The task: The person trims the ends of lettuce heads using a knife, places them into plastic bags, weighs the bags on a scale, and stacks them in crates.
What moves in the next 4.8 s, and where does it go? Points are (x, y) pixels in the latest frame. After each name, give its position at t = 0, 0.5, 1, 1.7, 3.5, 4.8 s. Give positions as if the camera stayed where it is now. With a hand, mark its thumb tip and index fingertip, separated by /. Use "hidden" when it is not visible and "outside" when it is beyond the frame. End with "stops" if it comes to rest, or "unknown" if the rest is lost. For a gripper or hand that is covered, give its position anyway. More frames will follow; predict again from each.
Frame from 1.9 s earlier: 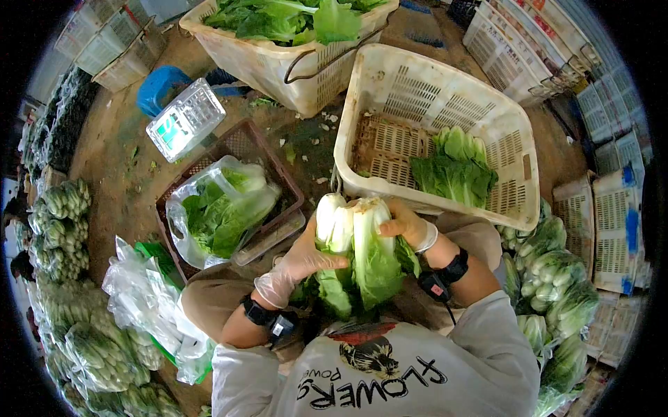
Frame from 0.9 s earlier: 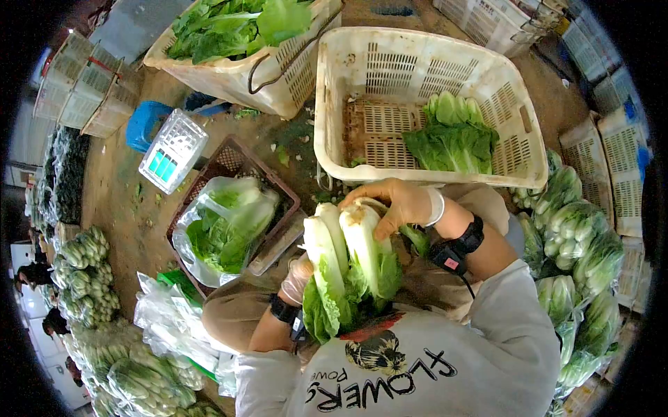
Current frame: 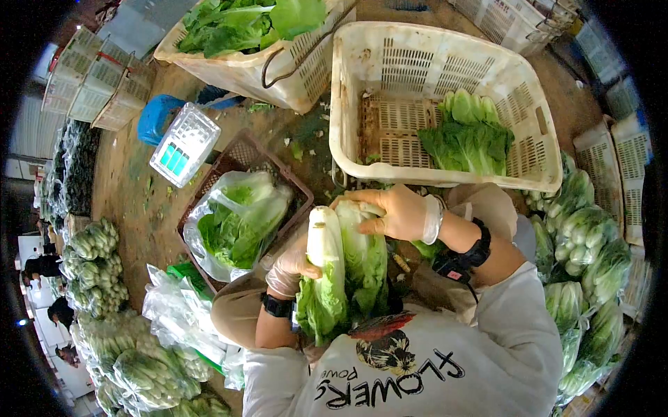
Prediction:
bunch of lettuce heads: (340, 265) (341, 283) (292, 272) (305, 236) (291, 244) (308, 301)
knife with yellow handle: (399, 259) (399, 259) (399, 259) (399, 259) (399, 259) (390, 246)
loose green lettuce leaf: hidden (405, 215) (253, 5) hidden hidden hidden
left hand: (315, 266)/(334, 227) (304, 304)/(353, 229) (260, 287)/(274, 248) (331, 265)/(275, 193) (283, 257)/(282, 212) (285, 325)/(296, 285)
right hand: (356, 224)/(348, 183) (385, 174)/(367, 168) outside (316, 265)/(312, 179) (264, 219)/(239, 120) (390, 254)/(395, 252)

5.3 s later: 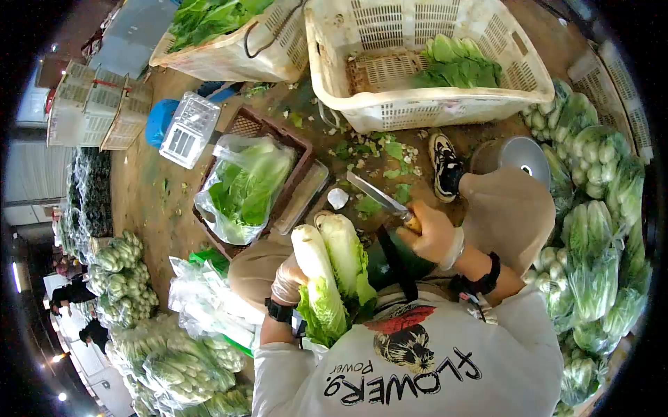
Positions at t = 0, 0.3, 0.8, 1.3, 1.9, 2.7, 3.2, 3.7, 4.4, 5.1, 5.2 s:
bunch of lettuce heads: (332, 273) (337, 274) (327, 269) (339, 255) (332, 228) (338, 249) (344, 244) (351, 247) (265, 242) (166, 199) (199, 191)
knife with yellow handle: (384, 200) (386, 233) (374, 235) (379, 235) (400, 196) (368, 240) (364, 240) (380, 184) (403, 204) stops
left hand: (311, 290)/(326, 247) (318, 283)/(327, 243) (304, 277)/(317, 243) (334, 276)/(359, 231) (319, 260)/(347, 207) (334, 267)/(361, 215) (345, 265)/(364, 212) (356, 273)/(376, 217) (290, 250)/(302, 204) (217, 180)/(206, 153) (244, 177)/(238, 163)
right hand: (404, 223)/(409, 205) (418, 240)/(416, 215) (405, 246)/(404, 224) (406, 244)/(417, 232) (417, 210)/(426, 205) (389, 238)/(398, 228) (393, 243)/(398, 229) (399, 201)/(411, 192) (405, 176)/(406, 168) (225, 128)/(221, 124) (229, 134)/(228, 130)

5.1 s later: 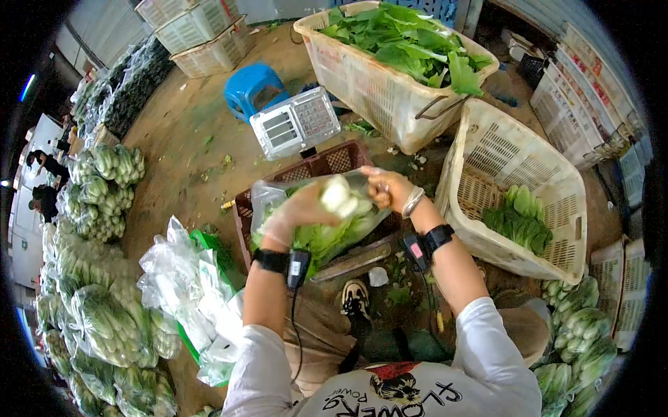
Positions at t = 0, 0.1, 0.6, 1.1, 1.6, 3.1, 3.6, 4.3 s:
bunch of lettuce heads: (324, 217) (317, 212) (326, 202) (322, 183) hidden hidden hidden hidden
clear plastic bag of lettuce: (313, 219) (315, 214) (316, 203) (319, 205) (306, 212) (320, 211) (317, 212) (316, 206)
left hand: (339, 215)/(332, 173) (339, 217)/(338, 197) (347, 195)/(363, 181) (322, 172)/(320, 167) (255, 236)/(241, 230) (291, 185)/(274, 168) (288, 203)/(259, 193) (299, 201)/(289, 193)
right hand: (370, 168)/(358, 156) (366, 173)/(357, 164) (373, 153)/(342, 162) (361, 184)/(346, 165) (378, 167)/(356, 154) (366, 206)/(358, 205) (393, 204)/(352, 196) (376, 211)/(344, 190)

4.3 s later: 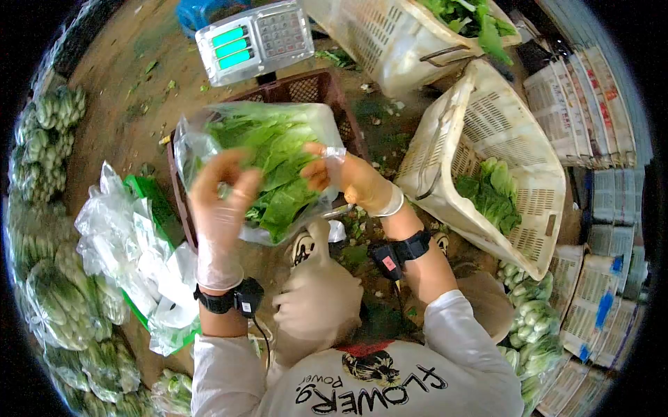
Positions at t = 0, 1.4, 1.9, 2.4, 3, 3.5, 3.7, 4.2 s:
clear plastic bag of lettuce: (261, 167) (275, 163) (270, 158) (262, 152) (273, 153) (256, 160) stops
single lettuce head: hidden hidden hidden hidden (467, 205) (467, 205) (466, 204) (503, 173)
left hand: (237, 166)/(221, 153) (235, 158)/(218, 154) (160, 209)/(154, 178) (173, 194)/(164, 173) (465, 243)/(457, 211) (470, 190)/(455, 186) (468, 185)/(453, 180) (460, 197)/(459, 180)
right hand: (354, 195)/(304, 146) (348, 147)/(339, 140) (196, 216)/(198, 208) (221, 198)/(214, 175) (518, 159)/(515, 157) (456, 236)/(454, 232) (453, 229)/(450, 224) (502, 184)/(499, 157)

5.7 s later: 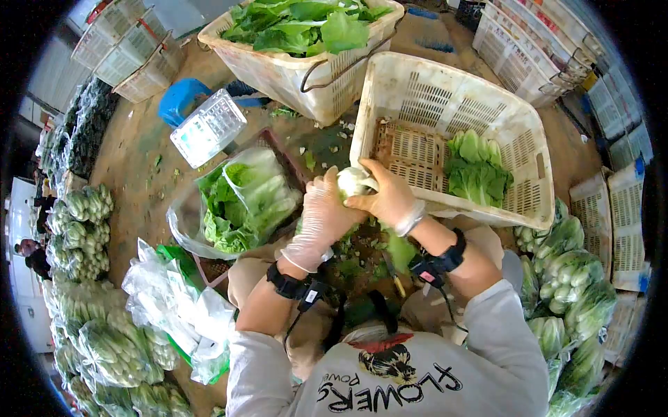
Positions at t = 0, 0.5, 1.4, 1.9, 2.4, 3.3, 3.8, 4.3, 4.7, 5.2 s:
clear plastic bag of lettuce: (238, 203) (238, 203) (238, 203) (238, 203) (238, 203) (238, 203) (238, 203) (238, 203) (242, 217) (227, 221)
single lettuce head: (352, 190) (343, 244) (355, 236) (340, 247) (309, 205) (293, 200) (289, 207) (236, 176) (211, 201) (206, 239)
loose green lettuce leaf: hidden hidden hidden (382, 252) (396, 245) (286, 20) (277, 36) hidden hidden hidden
left hand: (362, 207)/(334, 170) (360, 224)/(358, 192) (359, 219)/(341, 171) (352, 221)/(347, 185) (322, 214)/(308, 178) (305, 197)/(288, 174) (309, 208)/(294, 178) (203, 165)/(200, 160) (191, 224)/(177, 227) (162, 244)/(162, 237)
right hand: (355, 189)/(364, 163) (361, 201)/(358, 185) (354, 190)/(358, 179) (356, 206)/(351, 188) (372, 196)/(365, 192) outside (321, 47)/(332, 31) (244, 147)/(235, 115) (212, 207)/(186, 193) (205, 232)/(191, 224)

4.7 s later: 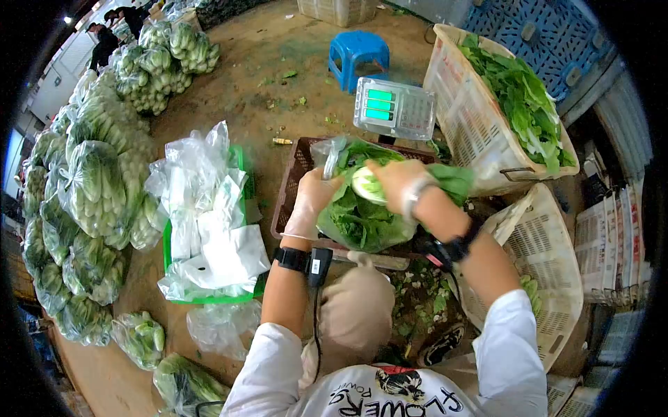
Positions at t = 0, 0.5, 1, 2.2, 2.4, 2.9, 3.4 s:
clear plastic bag of lettuce: (360, 200) (350, 195) (342, 194) (355, 204) (356, 206) (348, 197) (350, 213)
single lettuce head: (397, 183) (323, 193) (326, 204) hidden hidden hidden hidden
left hand: (341, 175)/(316, 160) (291, 161)/(295, 155) (249, 144)/(262, 143) (301, 167)/(309, 164) (341, 169)/(349, 173) (373, 209)/(377, 205) (319, 188)/(319, 184)
right hand: (405, 195)/(386, 154) (327, 185)/(317, 165) (330, 202)/(313, 176) (391, 186)/(389, 185) (375, 190)/(366, 189) (353, 197)/(337, 195) (402, 212)/(405, 225)

